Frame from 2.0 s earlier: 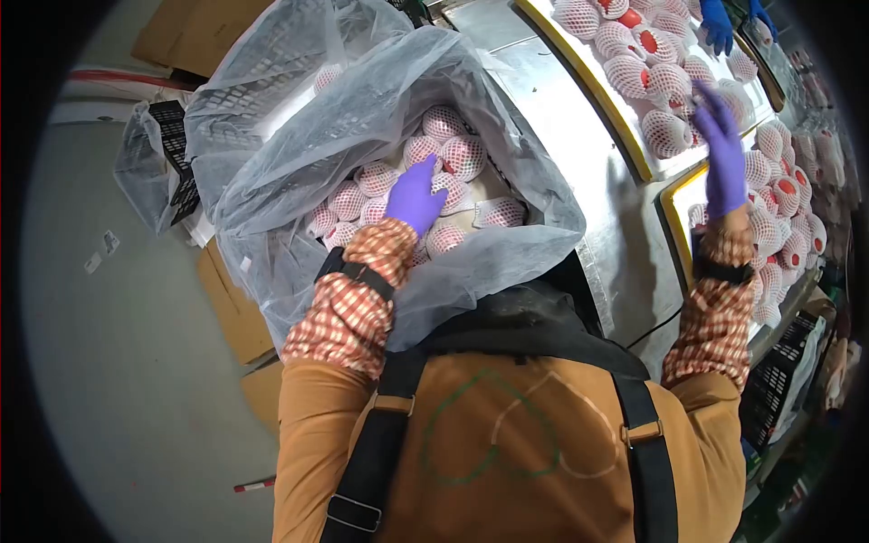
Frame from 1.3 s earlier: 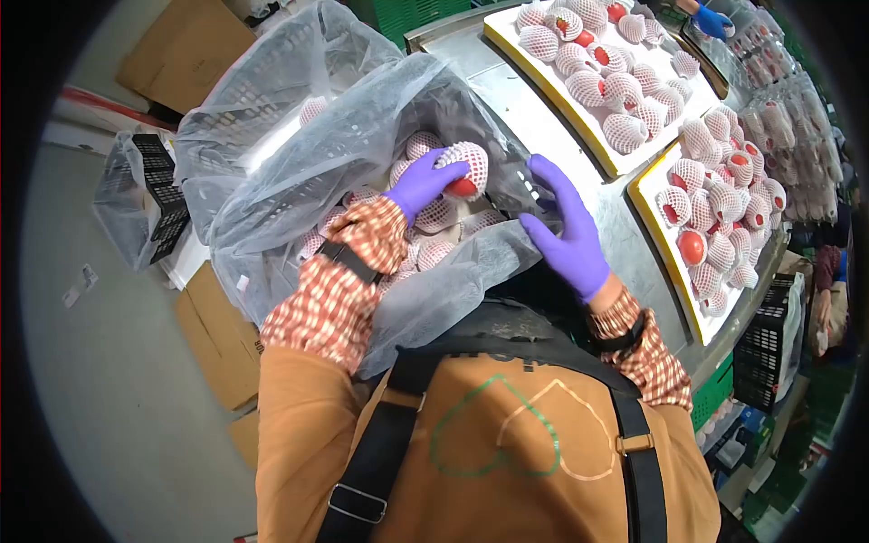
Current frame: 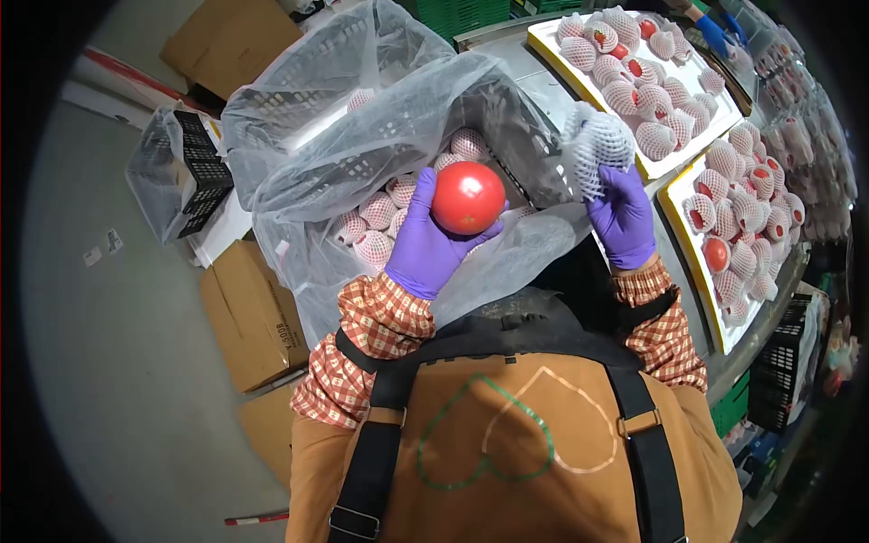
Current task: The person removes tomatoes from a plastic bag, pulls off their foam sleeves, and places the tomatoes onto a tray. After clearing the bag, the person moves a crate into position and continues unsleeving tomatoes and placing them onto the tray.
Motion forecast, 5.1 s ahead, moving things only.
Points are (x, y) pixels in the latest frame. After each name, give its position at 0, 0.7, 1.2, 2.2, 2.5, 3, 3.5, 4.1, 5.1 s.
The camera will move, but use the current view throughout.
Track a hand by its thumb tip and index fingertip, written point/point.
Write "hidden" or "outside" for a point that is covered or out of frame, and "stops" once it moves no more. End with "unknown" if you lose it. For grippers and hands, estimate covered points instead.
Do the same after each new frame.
red tomato: (467, 198) (572, 173) (581, 193) (600, 186) (596, 182) (613, 173) (611, 146) (721, 157) hidden
white foam net sleeve: (597, 149) (530, 165) (544, 208) (554, 190) (568, 166) (564, 167) (605, 138) (721, 155) hidden
translucent plastic bag: (407, 190) (407, 190) (407, 190) (407, 190) (407, 190) (407, 190) (407, 190) (429, 200) (430, 235)
left hand: (416, 168)/(472, 172) (499, 214)/(504, 174) (515, 199)/(539, 196) (540, 167)/(535, 139) (560, 147)/(555, 85) (543, 148)/(529, 104) (603, 177)/(620, 97) (369, 103)/(351, 84) (459, 185)/(468, 171)
right hand: (616, 167)/(600, 133) (611, 169)/(559, 152) (619, 181)/(563, 165) (626, 174)/(579, 157) (633, 181)/(586, 158) (647, 188)/(599, 151) (606, 155)/(589, 121) (713, 155)/(732, 147) (665, 85)/(661, 71)

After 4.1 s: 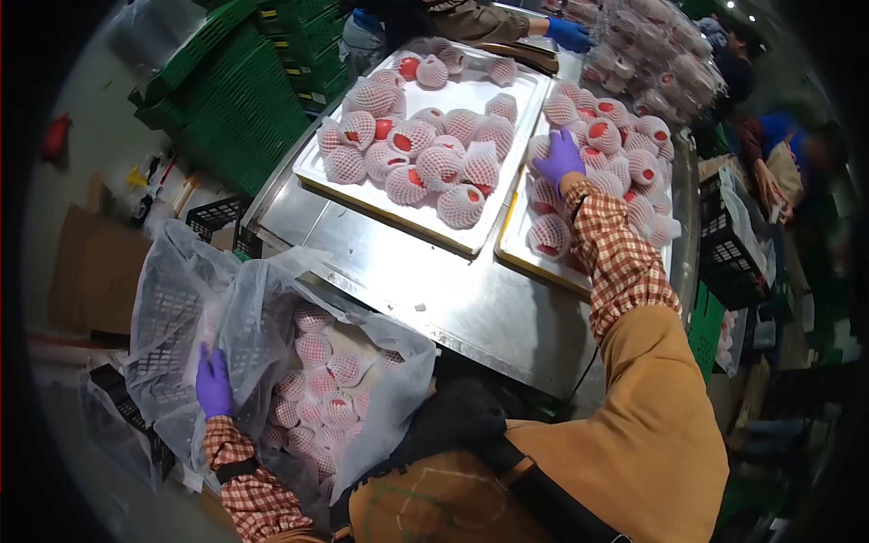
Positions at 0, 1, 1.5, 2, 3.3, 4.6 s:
translucent plastic bag: (312, 380) (321, 413) (327, 407) (277, 403) (292, 422) (250, 435)
left hand: (211, 354)/(189, 342) (315, 379)/(314, 363) (323, 371)/(322, 361) (241, 327)/(238, 317) (282, 426)/(273, 404) (226, 452)/(223, 461)
right hand: (533, 158)/(550, 131) (423, 161)/(414, 143) (368, 408)/(346, 403) (282, 344)/(263, 316) (321, 240)/(325, 241) (334, 482)/(293, 451)

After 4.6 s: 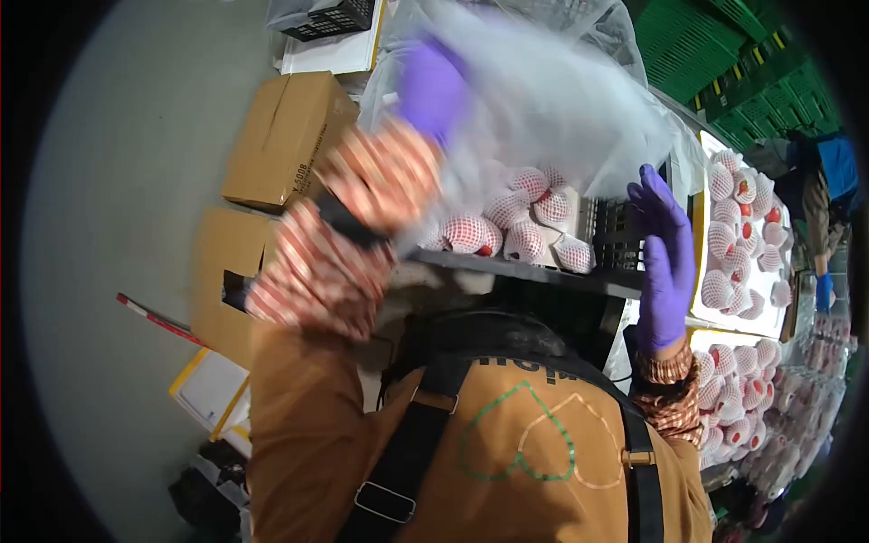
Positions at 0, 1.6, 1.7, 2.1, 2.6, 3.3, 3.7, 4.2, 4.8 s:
translucent plastic bag: (523, 115) (431, 167) (448, 164) (388, 200) (242, 421) (253, 452) (271, 465) outside hidden
left hand: (473, 83)/(461, 79) (394, 241)/(355, 193) (391, 246)/(353, 201) (297, 256)/(292, 226) (229, 431)/(199, 435) (235, 463)/(222, 469) (273, 478)/(260, 469) outside (234, 510)/(223, 502)
right hand: (628, 248)/(639, 194) (656, 136)/(643, 108) (665, 117)/(659, 100) outside (221, 383)/(210, 381) (259, 428)/(246, 431) (261, 456)/(271, 459) (283, 413)/(286, 405) (318, 420)/(314, 413)

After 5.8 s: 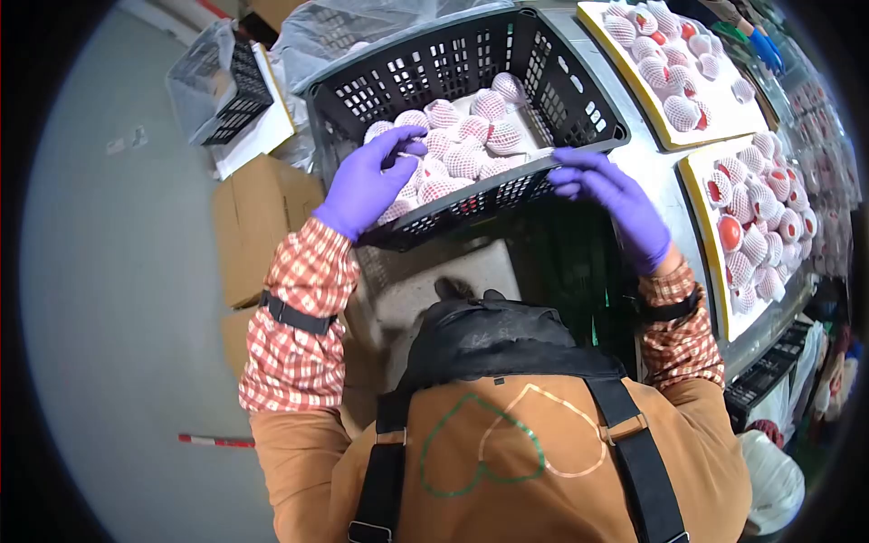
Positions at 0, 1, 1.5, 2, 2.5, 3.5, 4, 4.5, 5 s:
red tomato: (505, 137) (510, 93) (512, 79) (458, 90) (425, 88) (490, 75) (528, 98) (564, 104) (589, 86)
white foam net sleeve: (505, 137) (511, 91) (513, 77) (459, 75) (496, 111) (503, 52) (518, 72) (548, 84) (560, 64)
left hand: (412, 161)/(422, 133) (530, 131)/(538, 116) (515, 68)/(519, 77) (489, 112)/(444, 75) (378, 81)/(436, 78) (495, 108)/(465, 39) (477, 116)/(479, 94) (519, 113)/(529, 98) (557, 62)/(548, 49)
right hand: (586, 175)/(561, 158) (567, 40)/(526, 37) (525, 85)/(534, 39) (479, 80)/(471, 56) (535, 84)/(508, 84) (500, 89)/(504, 51) (560, 94)/(526, 69) (603, 97)/(555, 77) (626, 79)/(583, 70)

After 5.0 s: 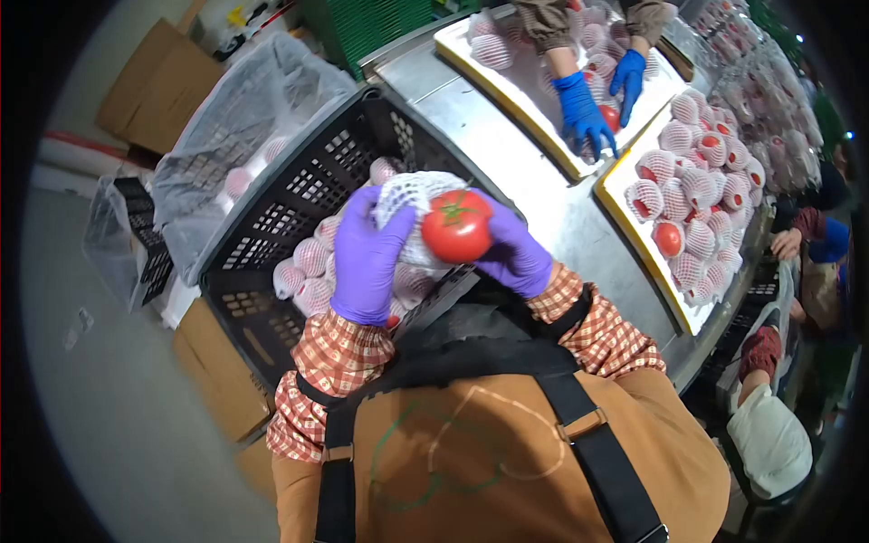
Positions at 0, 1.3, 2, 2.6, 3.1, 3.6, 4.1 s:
red tomato: hidden (456, 240) (360, 262) (313, 287) (352, 292) (353, 272) (440, 234)
white foam net sleeve: hidden (456, 240) (358, 258) (385, 266) (418, 240) (397, 246) (410, 263)
left hand: (409, 213)/(395, 185) (458, 259)/(447, 231) (371, 301)/(333, 231) (260, 289)/(311, 239) (304, 275)/(354, 253) (385, 296)/(333, 239) (347, 283)/(337, 243)
right hand: (499, 216)/(447, 190) (525, 192)/(517, 162) (360, 259)/(351, 233) (394, 246)/(382, 249) (450, 229)/(414, 204) (395, 289)/(389, 231) (471, 211)/(405, 222)

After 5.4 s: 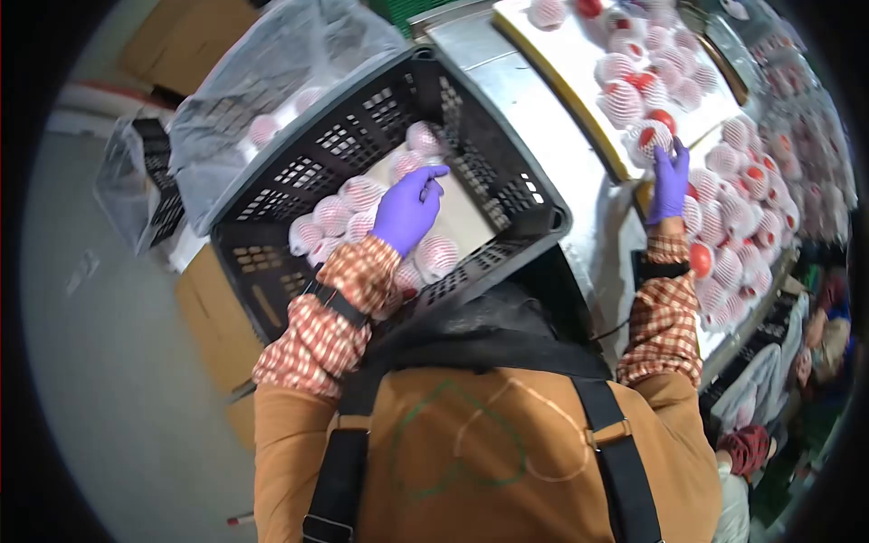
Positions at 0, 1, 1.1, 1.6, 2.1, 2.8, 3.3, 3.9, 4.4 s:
red tomato: (424, 138) (431, 127) (436, 134) (397, 224) (361, 269) (371, 292) (397, 275) (390, 287) (399, 281)
white foam net sleeve: (424, 138) (430, 128) (434, 135) (392, 218) (438, 243) (485, 197) (420, 244) (380, 250) (386, 244)
left hand: (437, 191)/(448, 172) (438, 146)/(412, 107) (433, 159)/(419, 113) (430, 267)/(369, 191) (319, 271)/(371, 201) (382, 310)/(375, 221) (413, 286)/(389, 197) (380, 235)/(406, 202) (389, 238)/(415, 202)
right hand: (657, 147)/(665, 137) (519, 189)/(512, 155) (510, 171)/(508, 142) (429, 201)/(412, 181) (459, 232)/(446, 218) (513, 219)/(500, 167) (411, 301)/(391, 234) (427, 300)/(388, 238) (438, 294)/(389, 241)

